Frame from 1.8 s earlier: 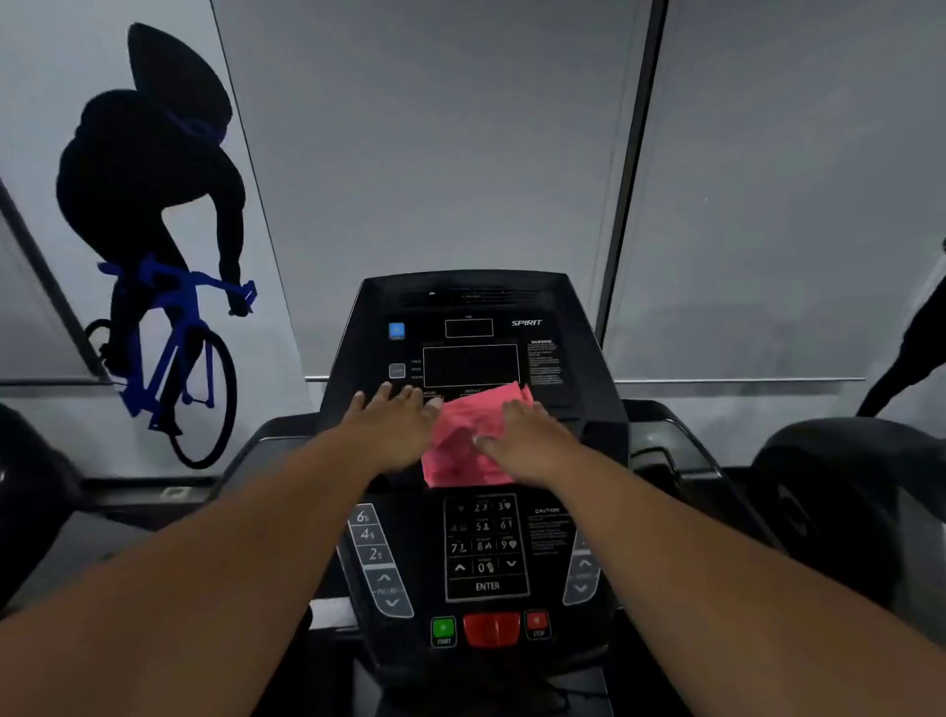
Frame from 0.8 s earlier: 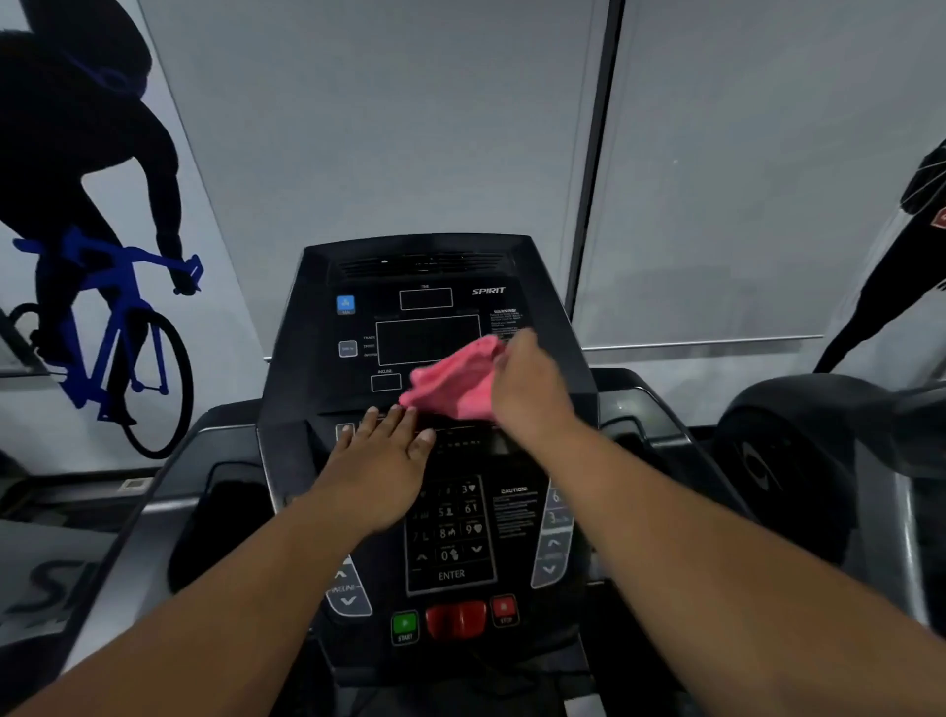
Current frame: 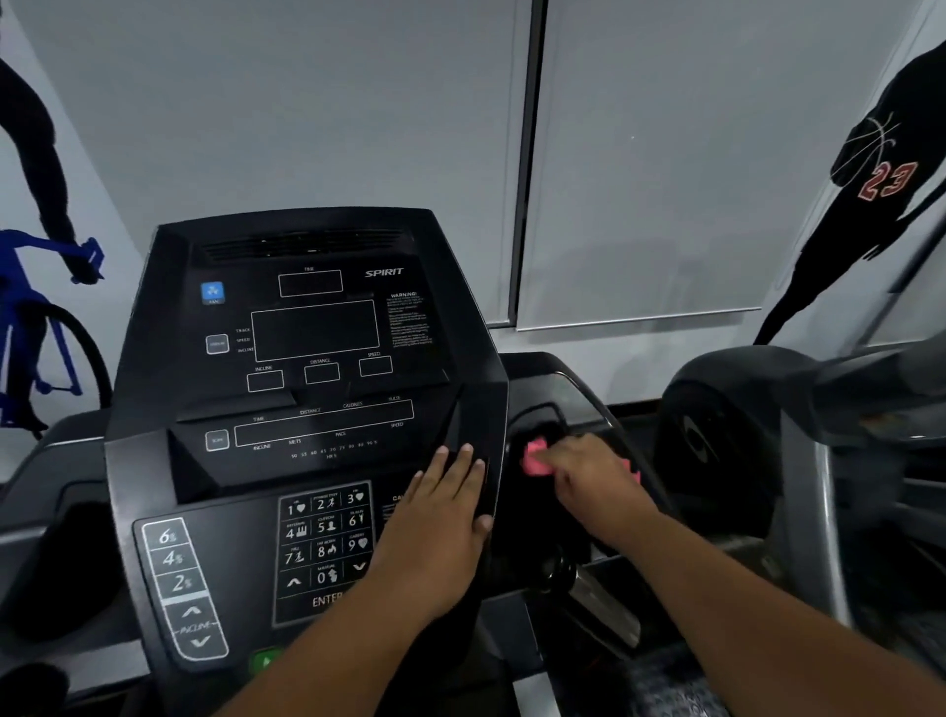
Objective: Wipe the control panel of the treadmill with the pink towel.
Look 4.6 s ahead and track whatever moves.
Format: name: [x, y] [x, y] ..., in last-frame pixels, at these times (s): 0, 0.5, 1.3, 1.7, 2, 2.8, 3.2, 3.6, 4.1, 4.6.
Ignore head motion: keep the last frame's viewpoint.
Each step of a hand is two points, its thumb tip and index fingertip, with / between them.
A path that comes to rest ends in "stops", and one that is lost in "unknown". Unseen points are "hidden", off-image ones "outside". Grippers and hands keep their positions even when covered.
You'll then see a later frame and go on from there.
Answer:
pink towel: [538, 457] [574, 461] [529, 478] [532, 491] [577, 526] [529, 444] [593, 524] [528, 497] [558, 505] [573, 522]
right hand: [569, 479]/[533, 461] [547, 497]/[548, 506] [548, 511]/[536, 506] [537, 486]/[526, 490] [564, 521]/[567, 532] [540, 478]/[534, 472] [563, 497]/[560, 499] [531, 471]/[524, 476] [557, 501]/[569, 509] [573, 505]/[576, 508]

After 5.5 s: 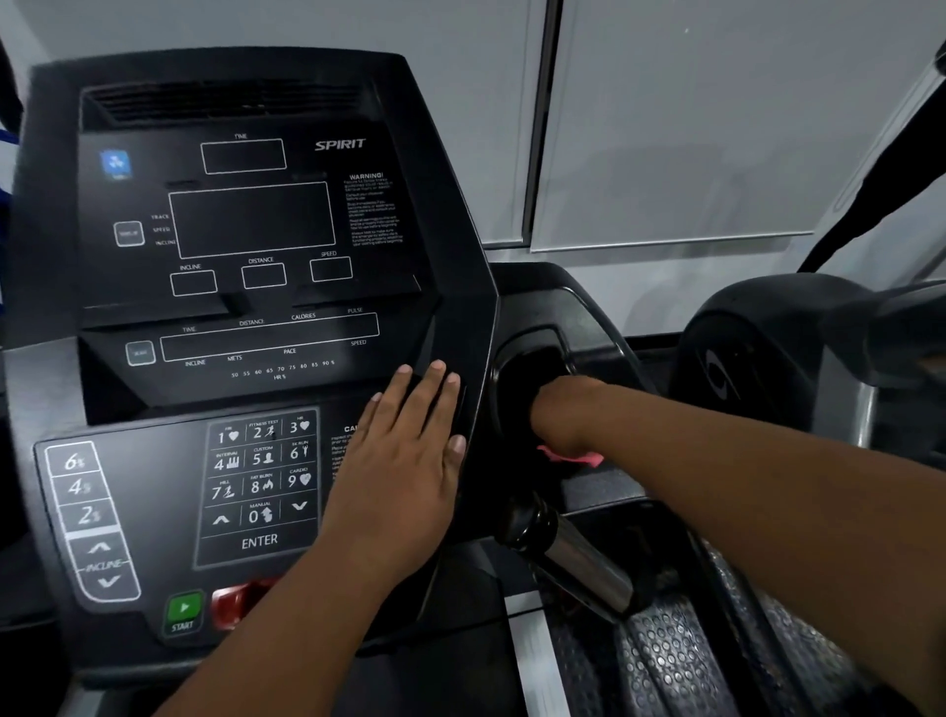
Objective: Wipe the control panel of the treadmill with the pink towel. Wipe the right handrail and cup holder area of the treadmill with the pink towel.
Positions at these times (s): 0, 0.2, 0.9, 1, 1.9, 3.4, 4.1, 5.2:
pink towel: [573, 458] [530, 429] [569, 468] [544, 454] [540, 446] [627, 516] [581, 591] [581, 575]
left hand: [456, 434]/[448, 374] [457, 433]/[449, 374] [455, 434]/[447, 374] [456, 434]/[448, 374] [455, 435]/[447, 374] [459, 527]/[462, 451] [453, 537]/[462, 452] [454, 529]/[461, 451]
right hand: [552, 446]/[554, 443] [540, 439]/[534, 443] [562, 443]/[563, 447] [554, 440]/[561, 448] [543, 433]/[553, 446] [724, 475]/[683, 448] [609, 604]/[618, 541] [588, 602]/[607, 549]

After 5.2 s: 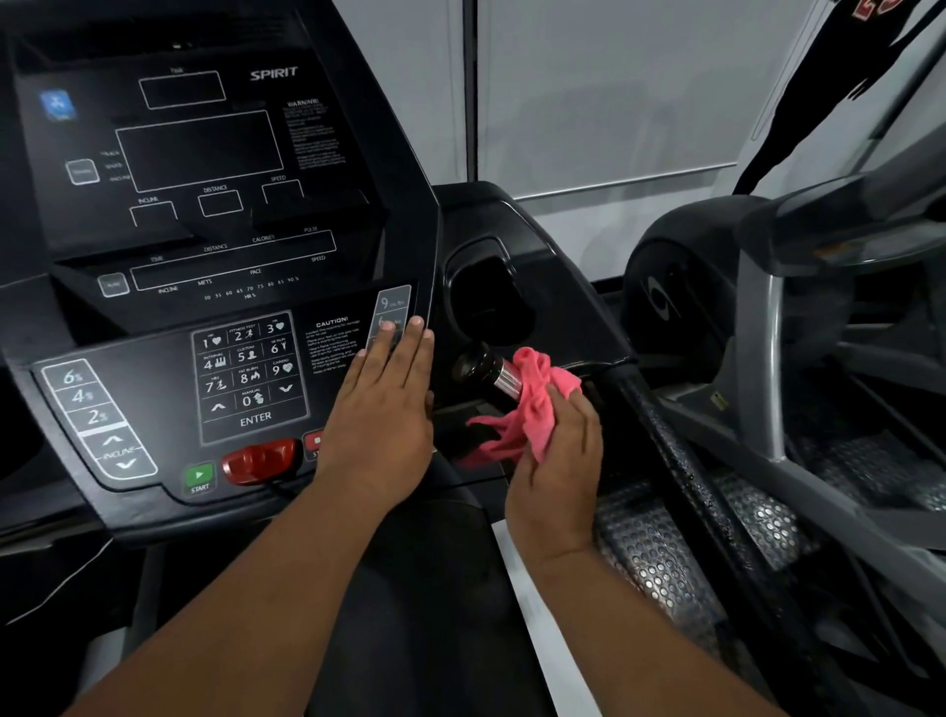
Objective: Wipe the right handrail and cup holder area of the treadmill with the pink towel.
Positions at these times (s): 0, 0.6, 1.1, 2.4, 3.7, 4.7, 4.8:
pink towel: [529, 408] [496, 385] [486, 386] [485, 402] [530, 419] [513, 417] [501, 402]
right hand: [536, 424]/[548, 387] [512, 401]/[511, 358] [501, 400]/[502, 358] [503, 332]/[505, 351] [542, 388]/[539, 374] [549, 396]/[547, 373] [520, 402]/[527, 361]

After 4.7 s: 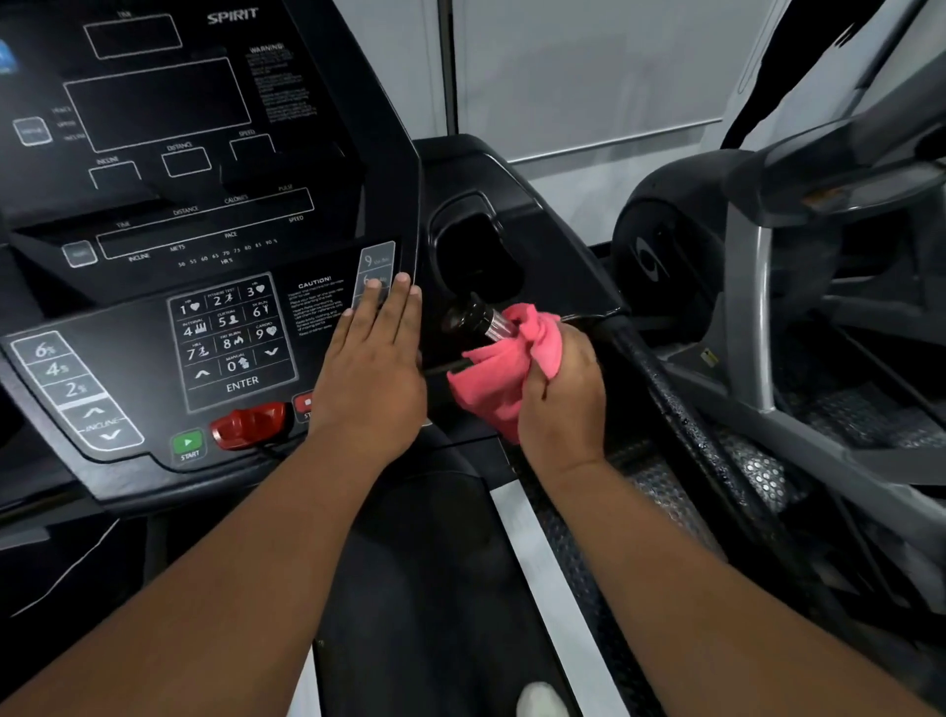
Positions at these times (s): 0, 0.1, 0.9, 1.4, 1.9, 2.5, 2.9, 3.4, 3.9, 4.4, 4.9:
pink towel: [506, 370] [493, 355] [484, 355] [518, 366] [507, 376] [499, 361] [505, 379] [506, 372] [495, 363] [497, 368] [530, 388]
left hand: [409, 348]/[406, 281] [411, 354]/[406, 280] [409, 345]/[396, 284] [400, 345]/[379, 290] [399, 348]/[381, 292] [402, 350]/[384, 295] [400, 347]/[386, 294] [401, 347]/[383, 293] [401, 349]/[383, 293] [400, 352]/[383, 299] [411, 344]/[399, 292]
right hand: [541, 346]/[538, 324] [512, 353]/[518, 312] [503, 335]/[502, 301] [527, 384]/[538, 336] [541, 339]/[527, 327] [517, 355]/[524, 322] [538, 340]/[533, 331] [530, 344]/[520, 328] [513, 341]/[511, 315] [524, 341]/[516, 317] [557, 348]/[540, 340]

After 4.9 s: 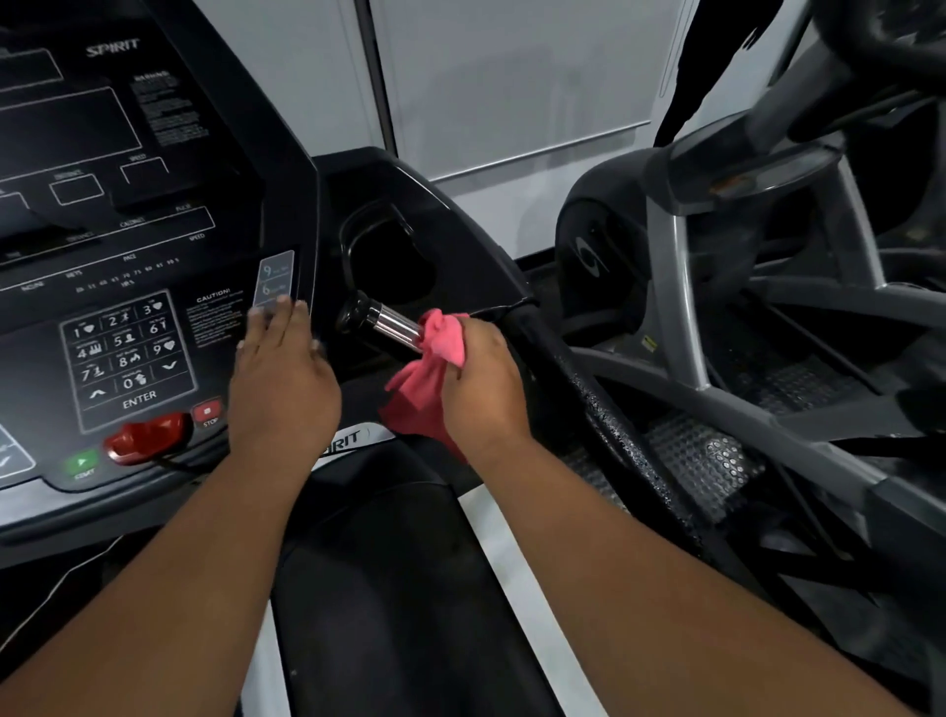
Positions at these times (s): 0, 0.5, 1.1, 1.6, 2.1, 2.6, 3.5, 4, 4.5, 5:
pink towel: [426, 377] [529, 360] [544, 349] [538, 377] [545, 391] [554, 369] [593, 414] [613, 442] [605, 468] [570, 440]
left hand: [308, 345]/[294, 298] [459, 339]/[439, 301] [443, 336]/[426, 301] stops
right hand: [447, 336]/[431, 331] [550, 345]/[543, 312] [540, 394]/[545, 339] [559, 381]/[570, 328] [571, 388]/[581, 351] [547, 403]/[569, 338] [583, 476]/[596, 406] [608, 512]/[618, 438] [637, 492]/[649, 436] [605, 421]/[613, 396]

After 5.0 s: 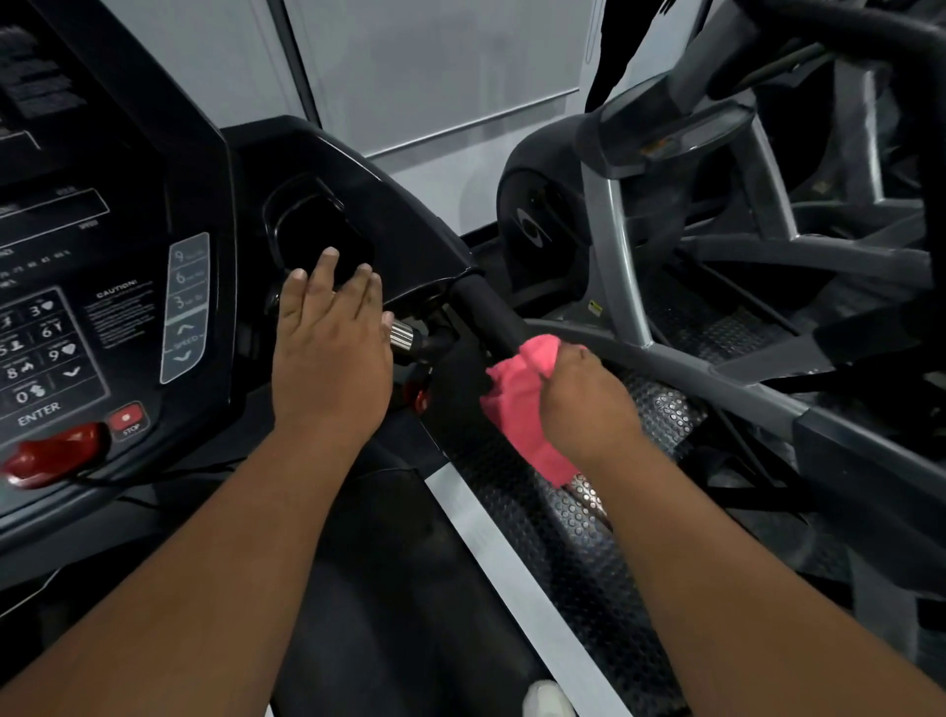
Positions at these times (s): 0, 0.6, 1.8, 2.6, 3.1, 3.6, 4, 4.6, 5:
pink towel: [526, 405] [555, 433] [567, 391] [558, 424] [566, 449] [561, 446] [581, 431] [577, 445] [609, 441]
left hand: [381, 311]/[362, 274] [383, 309]/[362, 272] [381, 310]/[361, 272] [408, 327]/[393, 287] [409, 334]/[396, 301] stops
right hand: [558, 382]/[564, 357] [594, 399]/[594, 383] [555, 450]/[566, 377] [566, 424]/[594, 375] [596, 428]/[605, 396] [607, 430]/[595, 395] [599, 454]/[611, 396] [612, 448]/[610, 392] [605, 496]/[627, 423]

